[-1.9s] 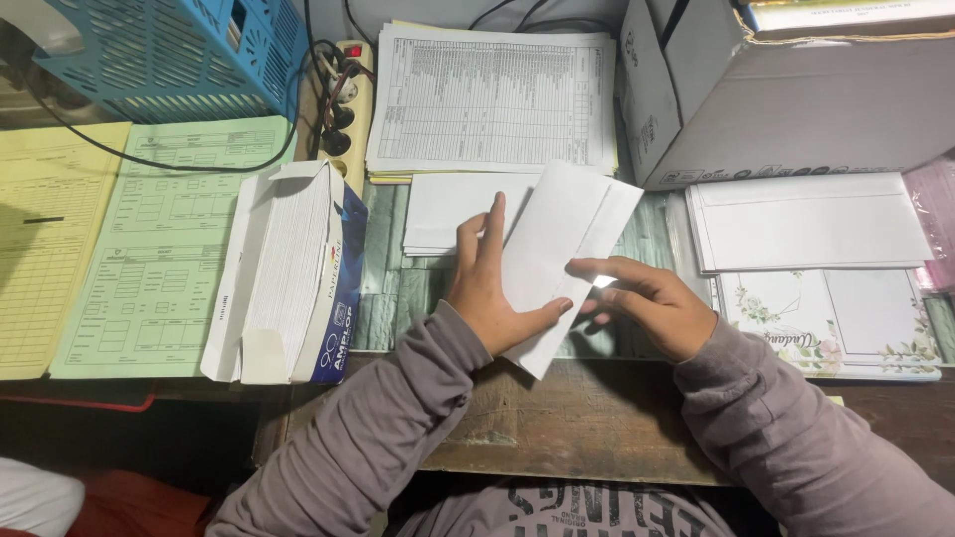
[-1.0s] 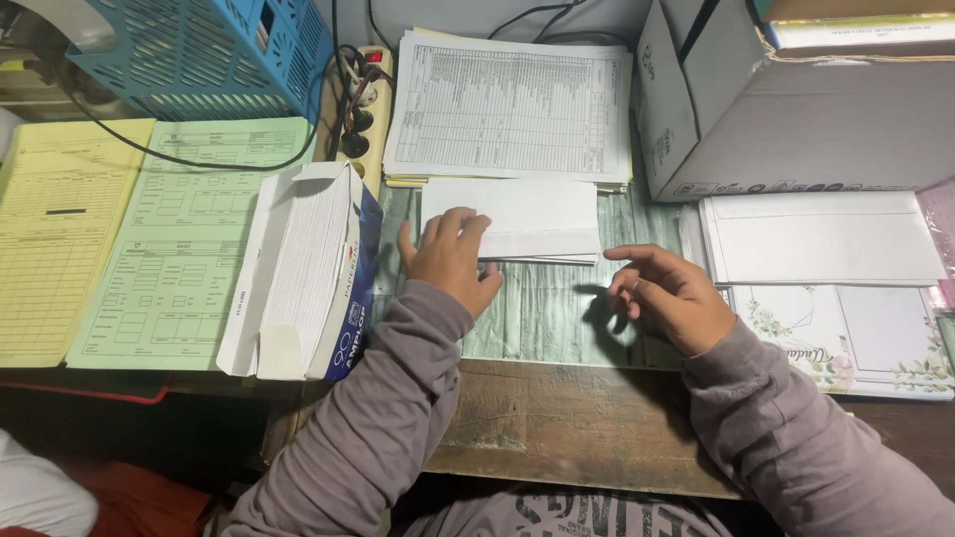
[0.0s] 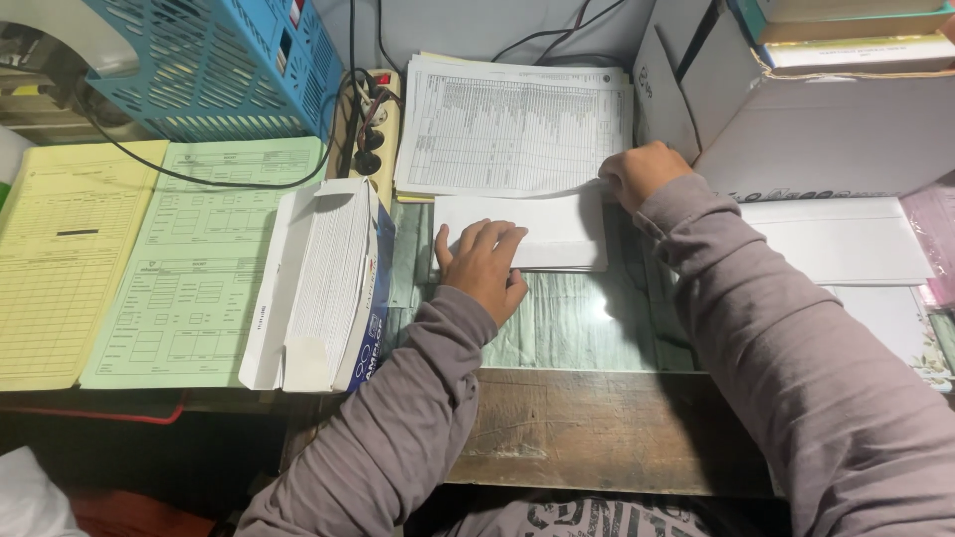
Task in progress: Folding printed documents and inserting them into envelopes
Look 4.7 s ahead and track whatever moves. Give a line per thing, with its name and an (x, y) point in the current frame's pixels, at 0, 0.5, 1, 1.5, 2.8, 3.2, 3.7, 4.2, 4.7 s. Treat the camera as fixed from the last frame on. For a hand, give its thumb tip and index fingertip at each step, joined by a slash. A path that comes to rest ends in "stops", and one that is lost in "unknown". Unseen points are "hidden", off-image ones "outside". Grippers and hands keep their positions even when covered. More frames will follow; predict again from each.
white printed form sheet: (515, 128) (506, 104) (514, 85) (576, 35) (660, 298) (700, 296) (640, 377) (690, 338) (628, 344)
left hand: (511, 273)/(522, 234) (520, 262)/(520, 214) (535, 267)/(525, 211) (535, 256)/(530, 209) (577, 302)/(599, 300) (498, 244)/(490, 216) (515, 299)/(511, 240) (489, 337)/(534, 295) (581, 370)/(592, 323)
right hand: (619, 183)/(608, 178) (635, 148)/(624, 141) (692, 17)/(696, 22) outside (754, 345)/(752, 296) (834, 284)/(852, 249) (747, 352)/(758, 313) (852, 380)/(836, 359) (754, 401)/(743, 401)

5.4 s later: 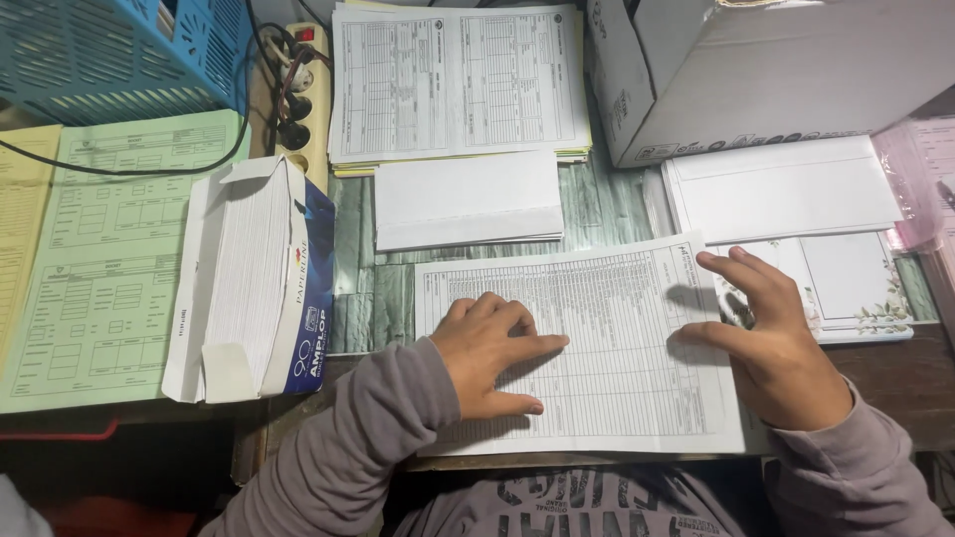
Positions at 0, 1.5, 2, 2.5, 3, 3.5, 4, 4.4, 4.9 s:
white printed form sheet: (571, 351) (554, 353) (564, 353) (555, 348) stops
left hand: (539, 411)/(561, 344) (557, 388)/(577, 333) (543, 369)/(557, 346) (532, 361)/(546, 295) (549, 363)/(545, 262) (567, 391)/(553, 277) (559, 387)/(551, 275) (574, 396)/(558, 282) (576, 397)/(555, 271)
right hand: (726, 331)/(685, 335) (643, 365)/(646, 269) (647, 381)/(604, 316) (622, 367)/(573, 311) (583, 374)/(549, 303) (595, 401)/(573, 311) (607, 396)/(581, 321) (615, 416)/(593, 324) (639, 485)/(607, 387)

